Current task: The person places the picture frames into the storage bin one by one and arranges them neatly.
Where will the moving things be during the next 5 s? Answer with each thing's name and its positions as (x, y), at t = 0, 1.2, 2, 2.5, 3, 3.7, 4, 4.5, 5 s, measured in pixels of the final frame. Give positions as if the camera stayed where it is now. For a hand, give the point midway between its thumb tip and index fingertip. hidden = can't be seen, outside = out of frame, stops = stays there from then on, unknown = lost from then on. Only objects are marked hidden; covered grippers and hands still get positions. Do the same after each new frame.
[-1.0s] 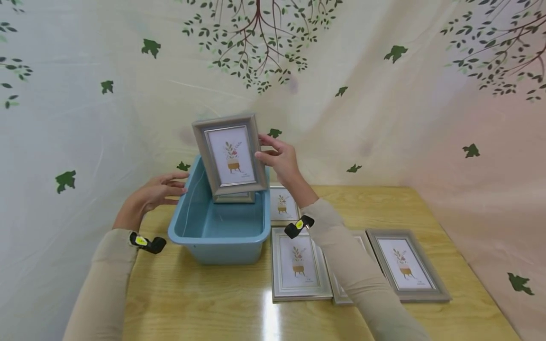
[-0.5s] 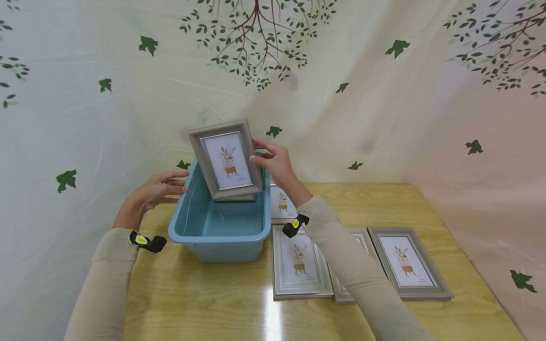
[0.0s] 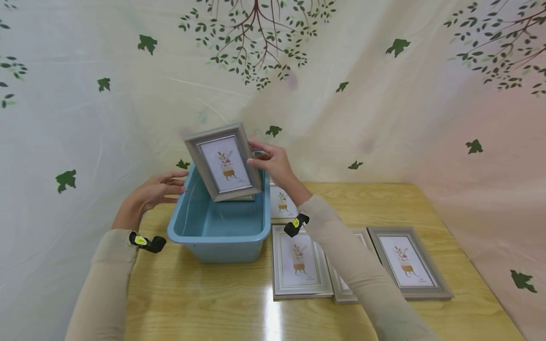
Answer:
gray picture frame: (224, 164) (226, 176) (229, 179) stops
right hand: (248, 151) (242, 166) (241, 164) (237, 154) (247, 158) stops

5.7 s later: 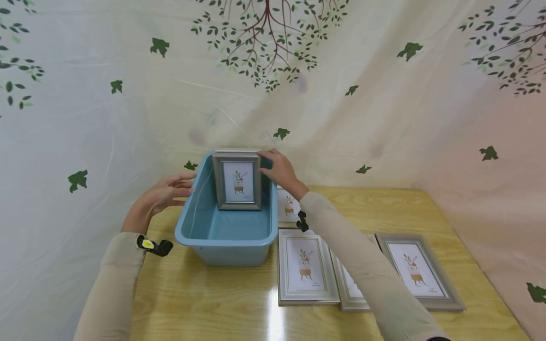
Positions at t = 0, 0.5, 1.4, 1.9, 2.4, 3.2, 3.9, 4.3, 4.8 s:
right hand: (259, 161) (262, 159) (300, 171) (306, 185) (307, 192) (303, 197) (303, 197) (305, 192) (307, 186)

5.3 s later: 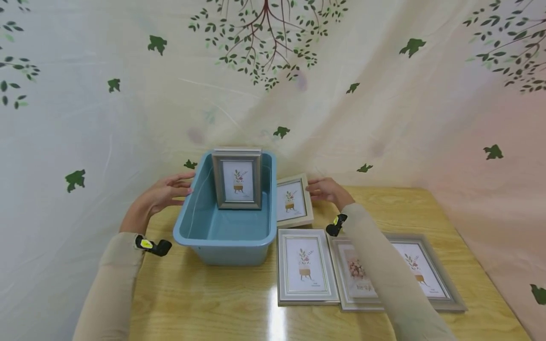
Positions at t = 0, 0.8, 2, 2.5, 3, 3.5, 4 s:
cream picture frame: (290, 201) (293, 196) (302, 192) (309, 189) (314, 179) (310, 164) (302, 153)
right hand: (307, 186) (312, 181) (323, 175) (332, 172) (340, 161) (338, 145) (330, 133)

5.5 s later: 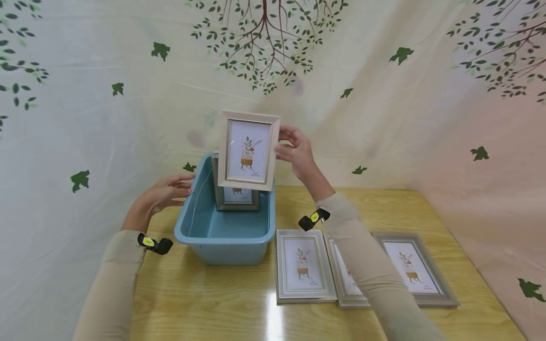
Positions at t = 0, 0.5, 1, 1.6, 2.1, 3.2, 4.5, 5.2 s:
cream picture frame: (248, 152) (242, 159) (241, 163) (240, 174) (237, 180) (234, 188) stops
right hand: (276, 138) (268, 143) (267, 148) (263, 161) (257, 165) (248, 172) (251, 167) (254, 170)

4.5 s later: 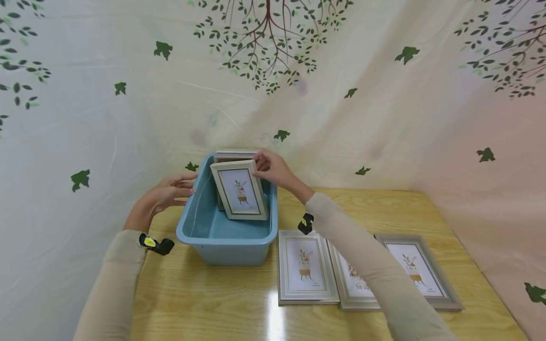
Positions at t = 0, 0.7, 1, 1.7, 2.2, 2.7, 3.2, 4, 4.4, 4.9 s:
right hand: (254, 167) (256, 170) (255, 171) (258, 170) (259, 170) (259, 168) (259, 165) (269, 162) (288, 175) (308, 211)

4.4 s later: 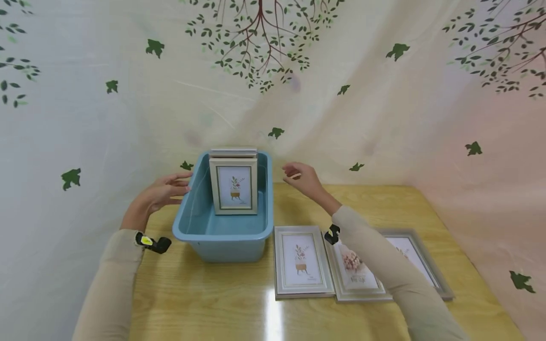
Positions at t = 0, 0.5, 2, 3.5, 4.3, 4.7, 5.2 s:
silver-white picture frame: (301, 260) (301, 260) (302, 261) (302, 253) (302, 250) (301, 247) (302, 235)
right hand: (283, 174) (304, 209) (308, 231) (311, 218) (314, 214) (314, 210) (318, 200)

